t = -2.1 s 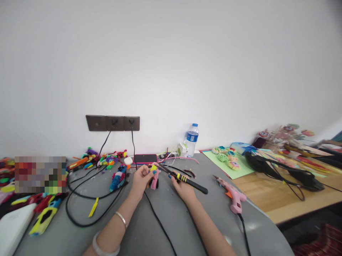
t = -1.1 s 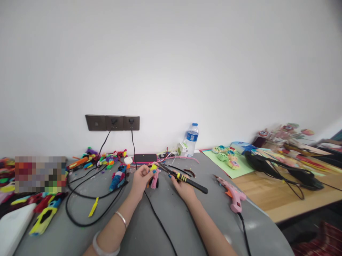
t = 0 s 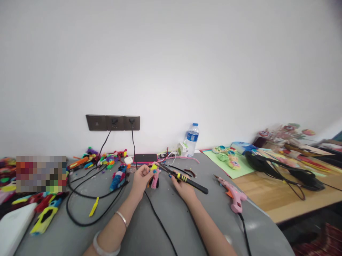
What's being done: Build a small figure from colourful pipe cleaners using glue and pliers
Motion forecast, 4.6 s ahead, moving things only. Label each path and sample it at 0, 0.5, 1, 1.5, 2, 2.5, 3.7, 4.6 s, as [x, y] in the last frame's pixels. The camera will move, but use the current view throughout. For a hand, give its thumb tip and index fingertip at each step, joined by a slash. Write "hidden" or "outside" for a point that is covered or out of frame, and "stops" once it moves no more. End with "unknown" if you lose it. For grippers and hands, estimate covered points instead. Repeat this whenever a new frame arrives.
left hand: [156, 169]/[148, 174] [156, 170]/[148, 174] [156, 170]/[148, 174] [156, 170]/[148, 174] [156, 170]/[148, 171] [156, 170]/[153, 165] [156, 170]/[153, 166] [156, 170]/[147, 175]

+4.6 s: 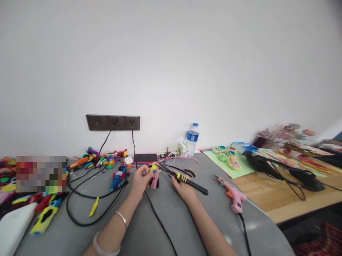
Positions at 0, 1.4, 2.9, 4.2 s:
black and yellow pliers: [178, 177] [178, 177] [189, 170] [186, 181]
small yellow and pink pipe cleaner piece: [154, 167] [153, 166] [150, 163] [131, 157]
left hand: [156, 171]/[147, 175] [156, 170]/[150, 167] [151, 166]/[150, 163] [130, 158]/[129, 158]
right hand: [171, 175]/[170, 178] [171, 176]/[171, 180] [179, 176]/[180, 181] [182, 184]/[186, 194]

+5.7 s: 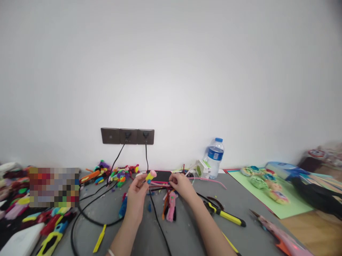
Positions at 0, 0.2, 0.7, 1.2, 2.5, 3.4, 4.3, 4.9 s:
small yellow and pink pipe cleaner piece: [151, 176] [152, 176] [150, 177] [152, 177] [151, 177] [153, 180] [141, 175] [140, 175]
light pink pipe cleaner: [166, 183] [165, 185] [167, 173] [198, 158] [180, 164] [173, 174] [158, 171] [157, 171]
left hand: [150, 180]/[146, 175] [152, 181]/[147, 177] [150, 181]/[145, 176] [150, 180]/[148, 177] [152, 181]/[148, 177] [156, 183]/[153, 177] [144, 178]/[142, 173] [142, 179]/[141, 171]
right hand: [172, 181]/[169, 182] [172, 185]/[170, 185] [172, 176]/[169, 177] [197, 162]/[197, 162] [178, 168]/[179, 169] [172, 174]/[173, 174] [178, 168]/[179, 168] [181, 169]/[181, 165]

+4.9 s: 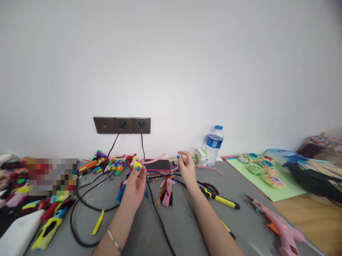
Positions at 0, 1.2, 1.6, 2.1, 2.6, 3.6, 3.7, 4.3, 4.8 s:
small yellow and pink pipe cleaner piece: [137, 164] [147, 167] [151, 169] [153, 171] [156, 172] [155, 172] [156, 173] [155, 173] [150, 171]
light pink pipe cleaner: [154, 160] [179, 161] [172, 168] [174, 170] [175, 170] [175, 169] [175, 169] [174, 168] [168, 166]
left hand: [138, 168]/[138, 161] [152, 171]/[149, 167] [155, 174]/[151, 171] [156, 174]/[153, 172] [159, 176]/[157, 174] [159, 174]/[155, 171] [159, 175]/[156, 172] [158, 174]/[156, 172] [150, 171]/[149, 168]
right hand: [178, 157]/[178, 154] [176, 157]/[180, 163] [166, 167]/[164, 169] [162, 171]/[163, 168] [161, 169]/[163, 169] [161, 169]/[164, 170] [161, 170]/[164, 169] [161, 170]/[163, 171] [164, 168]/[164, 167]

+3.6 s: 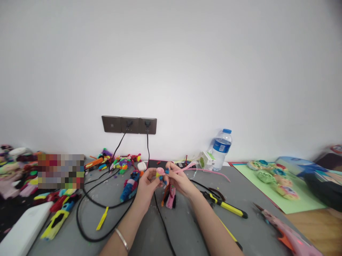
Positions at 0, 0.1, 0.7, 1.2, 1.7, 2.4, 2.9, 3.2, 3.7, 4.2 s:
small yellow and pink pipe cleaner piece: [160, 173] [160, 174] [160, 173] [155, 172] [155, 171] [162, 185] [160, 188] stops
light pink pipe cleaner: [180, 171] [180, 171] [179, 170] [173, 168] [172, 167] [177, 162] [167, 168] [169, 167] [165, 169] [160, 172]
left hand: [163, 175]/[160, 172] [163, 176]/[161, 173] [163, 175]/[161, 173] [155, 171]/[154, 169] [157, 173]/[154, 169] [161, 184]/[160, 187] [157, 173]/[157, 172] [160, 173]/[157, 175] [160, 174]/[158, 173] [159, 174]/[156, 169]
right hand: [166, 171]/[168, 171] [166, 171]/[168, 171] [166, 171]/[168, 173] [169, 169]/[169, 168] [171, 168]/[169, 167] [176, 160]/[177, 159] [166, 168]/[165, 167] [174, 161]/[170, 160] [166, 169]/[165, 169] [163, 171]/[165, 173]

